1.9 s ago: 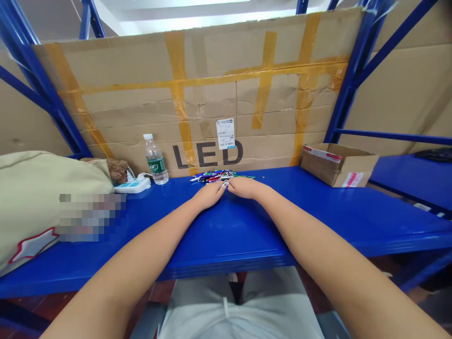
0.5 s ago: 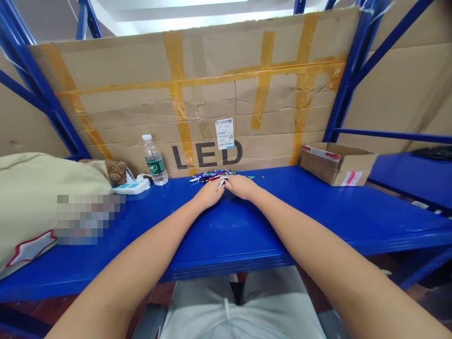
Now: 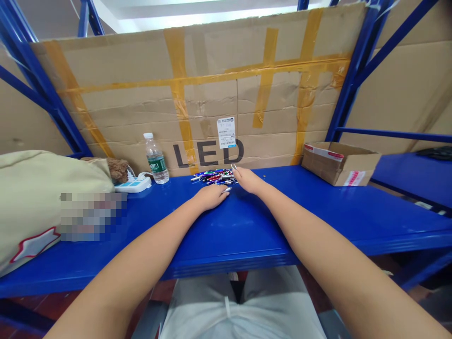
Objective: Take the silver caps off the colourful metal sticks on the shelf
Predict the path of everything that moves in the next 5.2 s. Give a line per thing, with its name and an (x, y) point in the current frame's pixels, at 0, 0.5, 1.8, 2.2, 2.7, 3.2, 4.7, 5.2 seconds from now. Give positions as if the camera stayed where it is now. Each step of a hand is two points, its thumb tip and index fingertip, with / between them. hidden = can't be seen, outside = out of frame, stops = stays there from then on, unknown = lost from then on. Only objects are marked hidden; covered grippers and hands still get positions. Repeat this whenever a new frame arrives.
silver-white metal stick: (226, 190) (220, 186) (225, 183) (227, 186) (225, 186) (218, 183) (221, 185) (222, 182)
left hand: (228, 192)/(227, 195) (224, 186)/(220, 193) (227, 184)/(229, 184) (227, 187)/(228, 189) (223, 186)/(222, 192) (222, 185)/(221, 185) (220, 186)/(217, 189) (221, 183)/(218, 190)
right hand: (233, 170)/(233, 178) (255, 183)/(264, 189) (229, 178)/(229, 187) (230, 185)/(232, 191) (227, 187)/(229, 192) (230, 184)/(229, 189) (230, 185)/(231, 189) (229, 181)/(230, 186)

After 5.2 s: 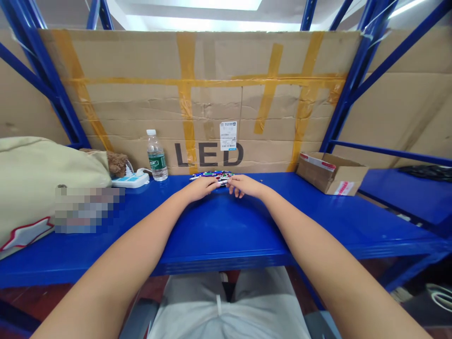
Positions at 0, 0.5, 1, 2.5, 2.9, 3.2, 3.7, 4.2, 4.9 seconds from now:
silver-white metal stick: (221, 183) (220, 186) (221, 186) (214, 189) (209, 187) (208, 187) (209, 190) (210, 191) (194, 188)
left hand: (221, 183)/(217, 190) (221, 186)/(221, 187) (220, 182)/(217, 193) (212, 188)/(218, 190) (207, 187)/(212, 188) (212, 187)/(213, 185) (211, 193)/(214, 192) (213, 195)/(216, 191) (194, 189)/(196, 190)
right hand: (228, 182)/(229, 187) (226, 189)/(228, 192) (228, 189)/(229, 190) (235, 192)/(234, 193) (235, 191)/(233, 192) (229, 190)/(226, 190) (230, 183)/(228, 183) (238, 192)/(232, 190) (236, 189)/(228, 187)

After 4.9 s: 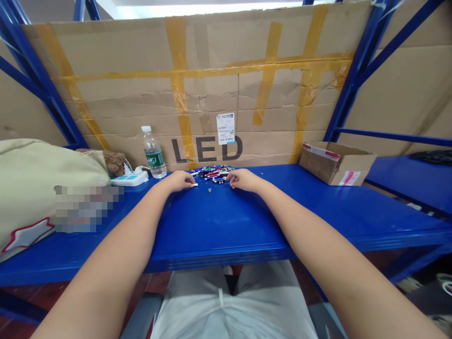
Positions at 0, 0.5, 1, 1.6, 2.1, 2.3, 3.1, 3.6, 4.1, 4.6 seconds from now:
bunch of colourful metal sticks: (213, 173) (213, 173) (213, 173) (221, 170) (222, 170) (223, 169) (222, 169) (224, 169) (228, 170) (228, 170)
left hand: (193, 186)/(195, 187) (218, 182)/(222, 183) (221, 186)/(226, 189) (219, 182)/(219, 183) (217, 176)/(217, 176) (219, 173)/(220, 172) (221, 170)/(220, 174) (223, 169)/(223, 170) (226, 171)/(228, 171) (226, 169)/(229, 169)
right hand: (235, 184)/(227, 182) (233, 186)/(226, 184) (232, 184)/(227, 182) (236, 179)/(231, 179) (229, 174)/(225, 174) (227, 173)/(225, 173) (225, 174)/(225, 179) (226, 171)/(229, 176) (227, 171)/(229, 177) (226, 167)/(223, 173)

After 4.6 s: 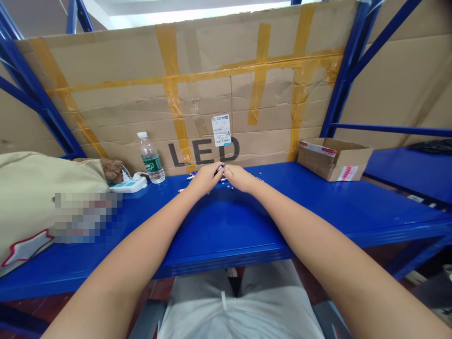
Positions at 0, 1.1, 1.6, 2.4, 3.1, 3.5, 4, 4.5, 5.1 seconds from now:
silver cap with clip: hidden (225, 168) (260, 178) stops
left hand: (223, 171)/(226, 171) (223, 170)/(218, 171) (216, 169)/(213, 170) (219, 176)/(221, 173) (219, 174)/(215, 176) (222, 176)/(215, 177) (221, 178)/(215, 177) (222, 177)/(220, 170) (220, 173)/(217, 178)
right hand: (223, 169)/(220, 175) (226, 165)/(231, 170) (251, 176)/(257, 180) (226, 169)/(230, 177) (224, 172)/(232, 176) (225, 171)/(232, 175) (224, 175)/(231, 176) (225, 175)/(231, 176) (222, 174)/(225, 179)

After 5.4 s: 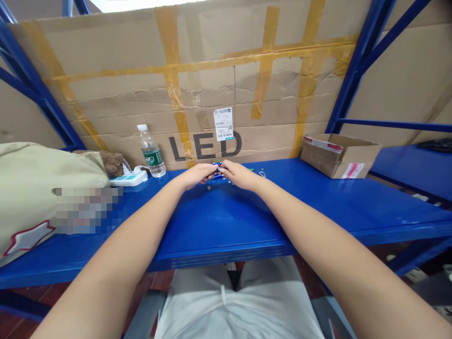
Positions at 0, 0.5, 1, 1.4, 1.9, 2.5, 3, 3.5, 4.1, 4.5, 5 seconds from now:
black metal stick: (213, 172) (213, 174) (214, 173) (218, 176) (221, 179) (207, 173) (194, 181) (186, 186) stops
left hand: (220, 165)/(213, 177) (219, 166)/(215, 177) (221, 168)/(217, 177) (221, 176)/(219, 181) (221, 187)/(224, 187) (208, 173)/(211, 172) (197, 181)/(200, 180) (202, 177)/(198, 181) (215, 189)/(215, 188) (218, 188)/(218, 186) (221, 187)/(222, 187)
right hand: (221, 170)/(224, 174) (220, 172)/(221, 177) (222, 170)/(223, 176) (224, 176)/(227, 180) (232, 179)/(234, 182) (229, 177)/(234, 182) (220, 185)/(222, 188) (214, 191)/(215, 193) (226, 190)/(224, 190) (231, 188)/(226, 189) (232, 189)/(227, 190)

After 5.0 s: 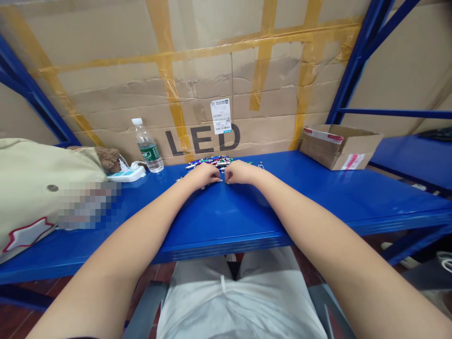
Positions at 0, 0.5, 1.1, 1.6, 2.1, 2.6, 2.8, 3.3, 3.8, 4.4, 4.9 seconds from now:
left hand: (219, 180)/(220, 181) (208, 184)/(210, 184) (202, 181)/(205, 178) (205, 189)/(208, 189) (206, 186)/(210, 185) (210, 188)/(211, 188) (212, 186)/(212, 185) (217, 173)/(215, 176) (222, 176)/(226, 178) (227, 176)/(231, 178) (226, 181)/(228, 180)
right hand: (230, 182)/(226, 183) (232, 169)/(226, 170) (225, 174)/(220, 176) (226, 176)/(221, 176) (227, 176)/(221, 175) (227, 175)/(222, 174) (227, 174)/(222, 173) (228, 173)/(223, 169) (231, 172)/(232, 174) (235, 176)/(234, 178) (236, 180)/(233, 180)

